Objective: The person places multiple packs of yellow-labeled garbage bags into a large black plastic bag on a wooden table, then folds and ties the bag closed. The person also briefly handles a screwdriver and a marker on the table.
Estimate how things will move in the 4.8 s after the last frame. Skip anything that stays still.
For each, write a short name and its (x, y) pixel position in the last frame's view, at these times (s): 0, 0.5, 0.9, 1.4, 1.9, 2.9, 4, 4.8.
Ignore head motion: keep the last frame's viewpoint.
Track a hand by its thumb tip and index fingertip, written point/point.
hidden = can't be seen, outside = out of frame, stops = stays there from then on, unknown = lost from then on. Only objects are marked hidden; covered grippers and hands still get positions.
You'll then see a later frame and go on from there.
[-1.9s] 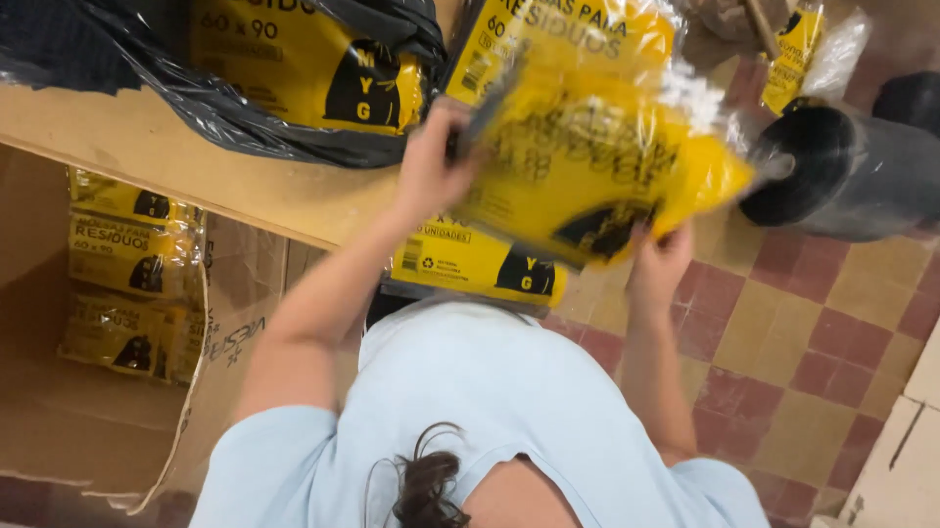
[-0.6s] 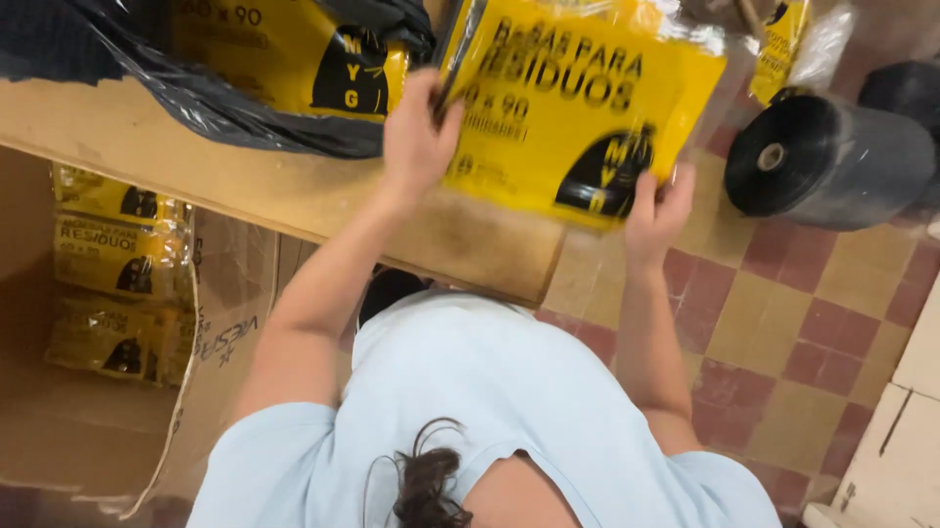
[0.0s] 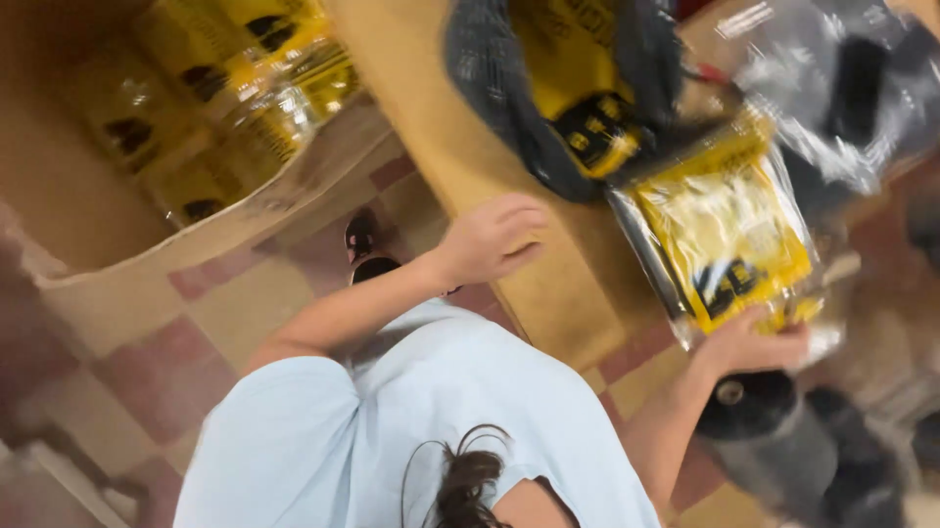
yellow garbage bag packs: hidden (342, 108) (342, 108) (363, 118) (369, 119) (229, 1) (734, 222) hidden
left hand: (542, 246)/(546, 221) (228, 153)/(223, 149) (293, 129)/(285, 118) (344, 103)/(339, 81) (344, 101)/(348, 91) (218, 67)/(207, 38) (716, 164)/(709, 148) (750, 218)/(685, 162)
right hand: (757, 311)/(795, 319) (358, 105)/(356, 84) (331, 30)/outside (348, 17)/outside (350, 15)/outside (320, 30)/outside (782, 288)/(760, 294) (823, 289)/(747, 289)

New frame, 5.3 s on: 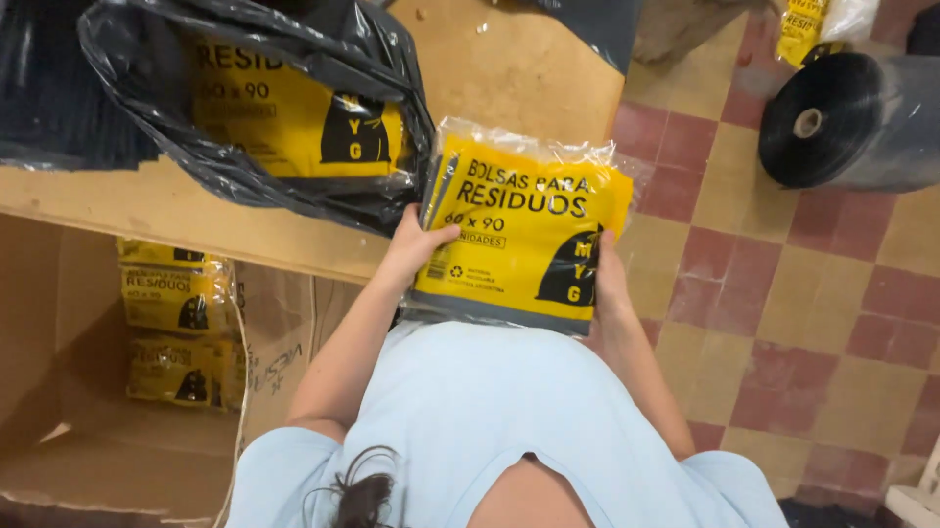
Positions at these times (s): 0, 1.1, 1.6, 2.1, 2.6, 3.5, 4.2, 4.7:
stack of yellow garbage bag packs: (517, 232) (525, 218) (514, 208) (499, 231) (490, 269) (387, 184) (410, 153) (343, 82)
large black plastic bag: (264, 125) (264, 125) (264, 125) (264, 125) (264, 125) (264, 125) (312, 41) (243, 120)
left hand: (475, 231)/(438, 211) (462, 291)/(453, 326) (473, 294)/(463, 288) (463, 299)/(456, 299) (455, 318)/(451, 314) (310, 114)/(318, 109) (244, 135)/(240, 135) (238, 248)/(236, 247)
right hand: (598, 215)/(577, 236) (457, 181)/(484, 127) (498, 180)/(523, 125) (489, 238)/(510, 193) (473, 287)/(481, 261) (401, 196)/(405, 196) (411, 162)/(420, 161) (305, 106)/(324, 115)

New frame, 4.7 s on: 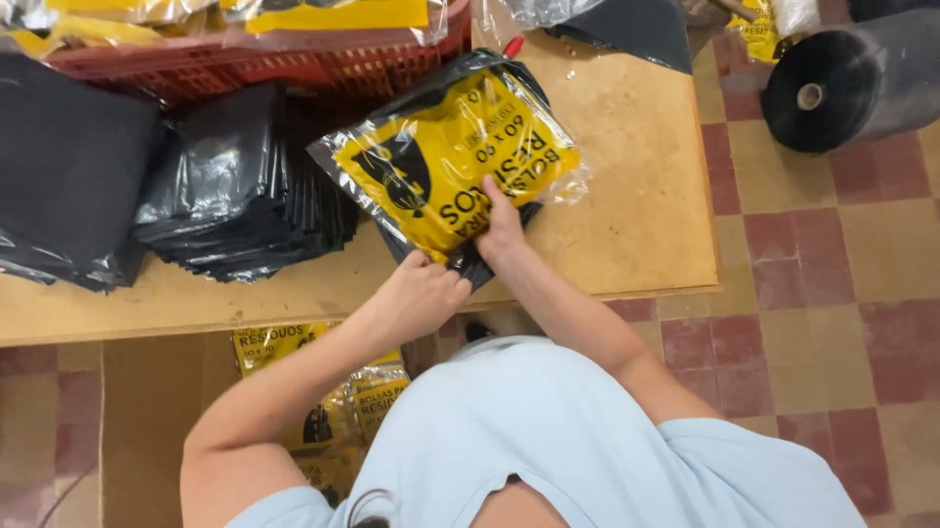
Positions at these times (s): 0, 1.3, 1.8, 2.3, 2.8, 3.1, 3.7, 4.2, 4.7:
stack of yellow garbage bag packs: (452, 164) (520, 137) (520, 137) (520, 137) (520, 137) (515, 144) (534, 157) (556, 191) (567, 180)
large black plastic bag: (448, 183) (450, 173) (519, 170) (652, 200) (707, 216) (641, 215) (644, 214) (617, 220) (565, 192)
left hand: (454, 294)/(450, 295) (383, 106)/(360, 96) (381, 48)/(365, 82) (439, 92)/(436, 109) (594, 157)/(595, 166) (581, 203)/(609, 155) (584, 192)/(601, 158) (580, 289)/(556, 273) (564, 256)/(579, 273)
right hand: (483, 164)/(478, 177) (500, 234)/(501, 247) (644, 192)/(635, 191) (726, 115)/(716, 118) (744, 104)/(719, 124) (764, 92)/(745, 118) (802, 78)/(786, 110) (599, 194)/(570, 182) (562, 234)/(517, 173)

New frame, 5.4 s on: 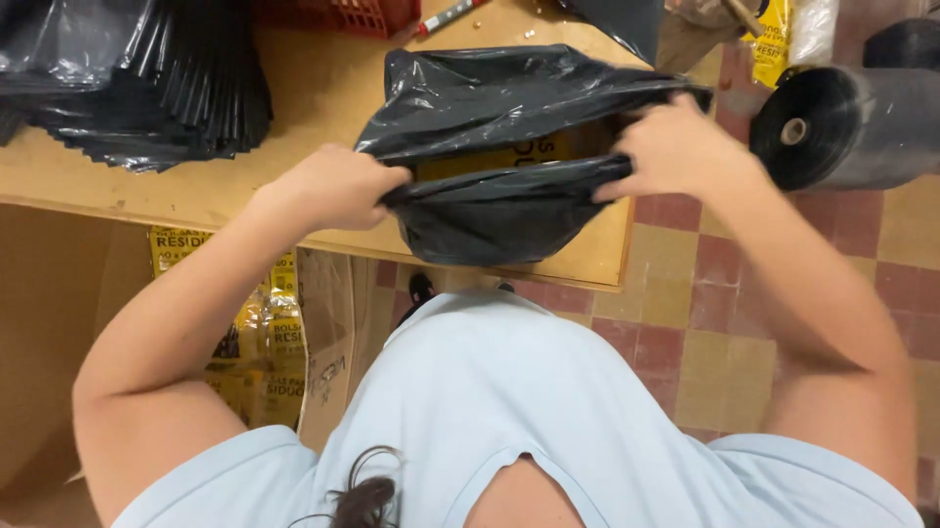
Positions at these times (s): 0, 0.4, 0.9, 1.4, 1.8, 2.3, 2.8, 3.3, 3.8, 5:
large black plastic bag: (507, 158) (489, 136) (482, 159) (481, 155) (479, 142) (499, 127) (486, 137) (485, 145) (503, 147) outside
left hand: (377, 207)/(388, 194) (385, 175)/(335, 61) (478, 190)/(480, 133) (415, 110)/(420, 85) (492, 167)/(489, 158) (482, 165)/(475, 153) (476, 151)/(461, 153) (465, 154)/(445, 167) (454, 169)/(452, 163) outside
right hand: (599, 192)/(635, 167) (607, 179)/(671, 86) (505, 167)/(503, 137) (507, 143)/(505, 133) (498, 162)/(494, 133) (495, 145)/(503, 156) (488, 144)/(503, 154) (489, 149)/(502, 162) (492, 165)/(499, 151) outside

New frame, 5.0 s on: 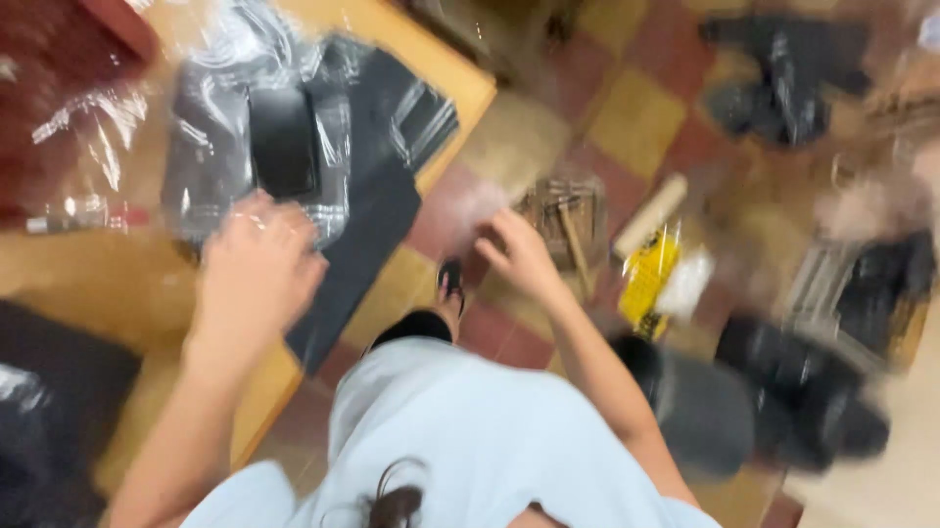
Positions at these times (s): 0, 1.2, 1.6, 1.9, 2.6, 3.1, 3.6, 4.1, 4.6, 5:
screwdriver with blue and red handle: hidden hidden hidden hidden outside outside outside outside outside (534, 117)
left hand: (317, 268)/(308, 243) (362, 21)/(324, 19) outside outside outside outside outside outside outside (576, 12)/(584, 26)
right hand: (476, 246)/(474, 232) outside outside outside outside outside outside outside outside (510, 96)/(508, 123)

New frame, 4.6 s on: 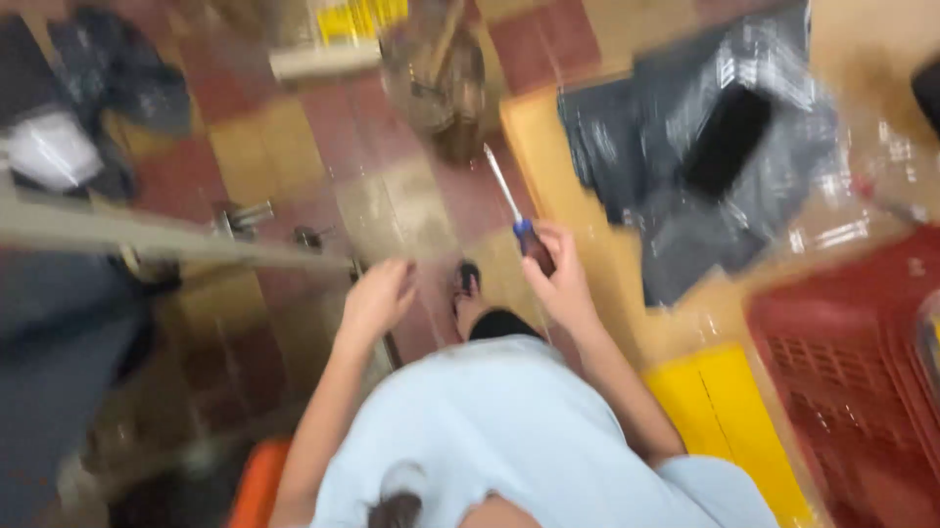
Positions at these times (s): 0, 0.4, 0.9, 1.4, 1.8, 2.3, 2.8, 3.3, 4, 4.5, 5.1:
screwdriver with blue and red handle: (521, 224) (519, 26) outside outside outside outside outside outside outside outside outside
left hand: (420, 298)/(417, 279) (353, 162)/(348, 156) outside outside outside outside outside outside outside outside outside
right hand: (528, 269)/(543, 234) (513, 73)/(534, 51) outside outside outside outside outside outside outside outside (937, 51)/(905, 60)

